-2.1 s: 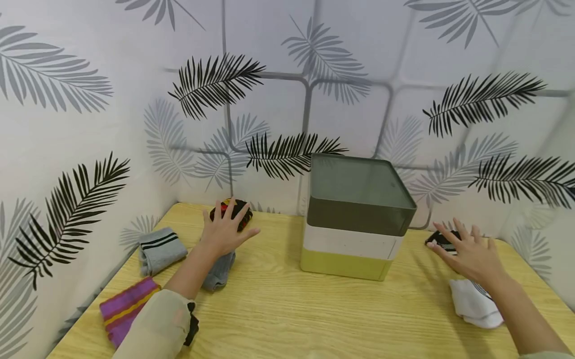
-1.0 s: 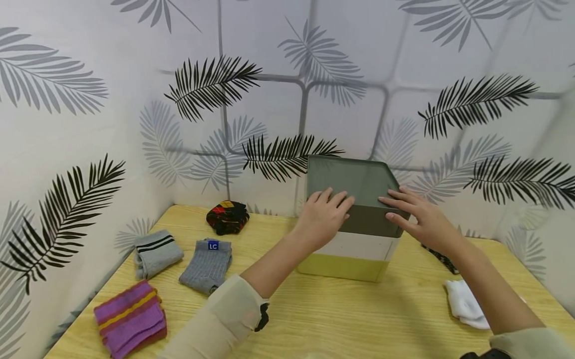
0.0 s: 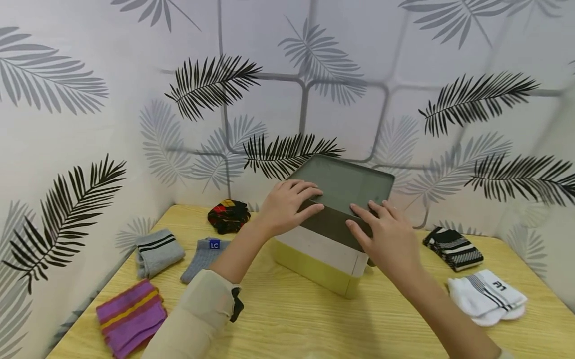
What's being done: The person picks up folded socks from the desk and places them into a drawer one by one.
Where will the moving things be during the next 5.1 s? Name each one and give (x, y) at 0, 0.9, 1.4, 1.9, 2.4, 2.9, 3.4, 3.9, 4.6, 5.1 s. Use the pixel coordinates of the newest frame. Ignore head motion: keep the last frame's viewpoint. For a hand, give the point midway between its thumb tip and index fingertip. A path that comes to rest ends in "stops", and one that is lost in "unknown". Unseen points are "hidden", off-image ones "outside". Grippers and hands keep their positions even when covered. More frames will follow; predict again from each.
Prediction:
dark green drawer with white knob: hidden (377, 210) (366, 223) (353, 225) (356, 224) (349, 223) (344, 222) (343, 215) stops
left hand: (321, 201) (367, 210) (350, 215) (334, 210) (343, 208) (334, 207) (327, 203) (327, 196) (327, 195) (313, 173)
right hand: (348, 213) (372, 186) (372, 198) (373, 206) (378, 203) (374, 208) (372, 209) (370, 204) unknown

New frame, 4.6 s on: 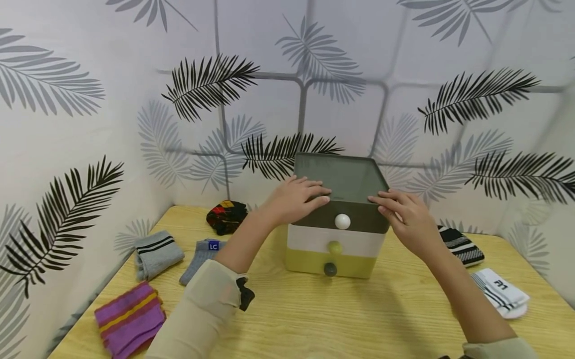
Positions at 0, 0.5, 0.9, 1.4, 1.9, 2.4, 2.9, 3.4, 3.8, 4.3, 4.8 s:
dark green drawer with white knob: (341, 214) (341, 214) (341, 214) (341, 214) (341, 214) (342, 218) (345, 227) (346, 235) (348, 242) (348, 251) (350, 257)
left hand: (326, 195) (312, 173) (312, 174) unknown

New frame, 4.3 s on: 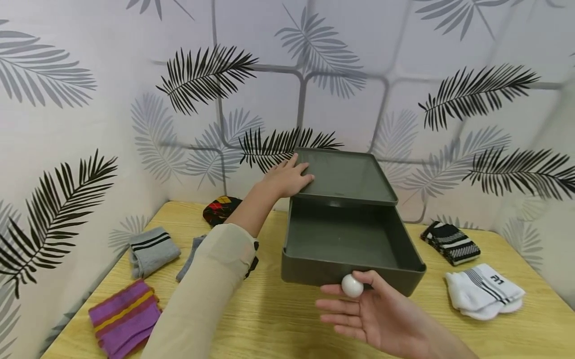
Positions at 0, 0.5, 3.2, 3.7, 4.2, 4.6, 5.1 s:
white socks with black stripes: (483, 291) (483, 291) hidden (475, 289) (477, 289) (478, 288) (482, 275)
right hand: (336, 272) (337, 285) unknown

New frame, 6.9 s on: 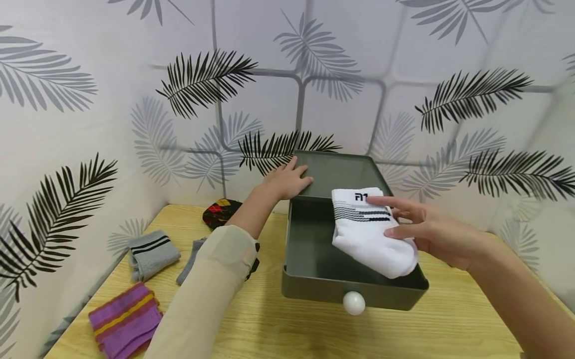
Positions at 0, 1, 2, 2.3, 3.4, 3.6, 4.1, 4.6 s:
white socks with black stripes: (372, 231) (320, 247) stops
black socks with white patterns: (449, 241) (449, 241) (449, 241) (449, 241) (447, 242) (447, 242) (447, 248) (449, 253)
right hand: (370, 214) (321, 234) (421, 187) (454, 204) (443, 235) (442, 236) (442, 249) (441, 247)

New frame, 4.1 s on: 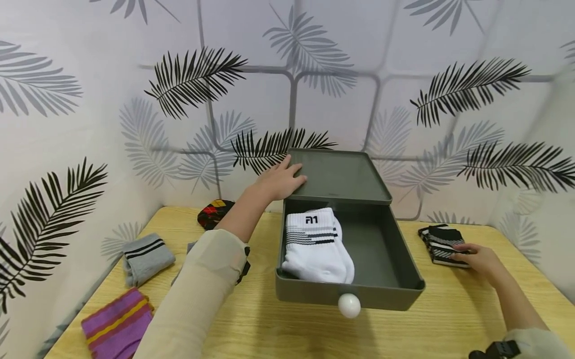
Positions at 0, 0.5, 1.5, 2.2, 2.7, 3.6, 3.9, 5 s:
black socks with white patterns: (444, 245) (445, 251) hidden (442, 261) (444, 263) (447, 247) (454, 230) (374, 240)

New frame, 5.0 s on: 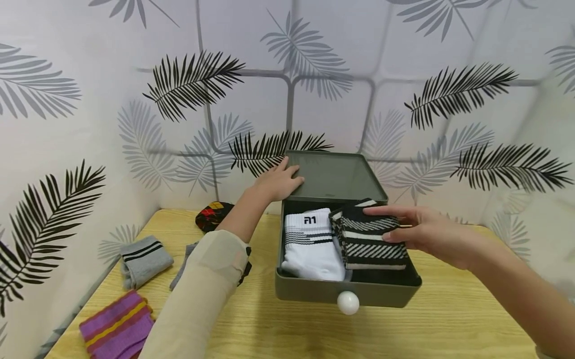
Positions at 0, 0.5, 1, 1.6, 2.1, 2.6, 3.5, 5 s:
dark green drawer with white knob: (342, 254) (342, 254) (342, 254) (342, 254) (343, 253) (344, 247) (344, 242) (335, 218)
black socks with white patterns: (371, 237) (362, 247) (363, 249) (363, 243) stops
right hand: (368, 220) (355, 237) (362, 233) (334, 333) (330, 296) (331, 283) (331, 276) (318, 225)

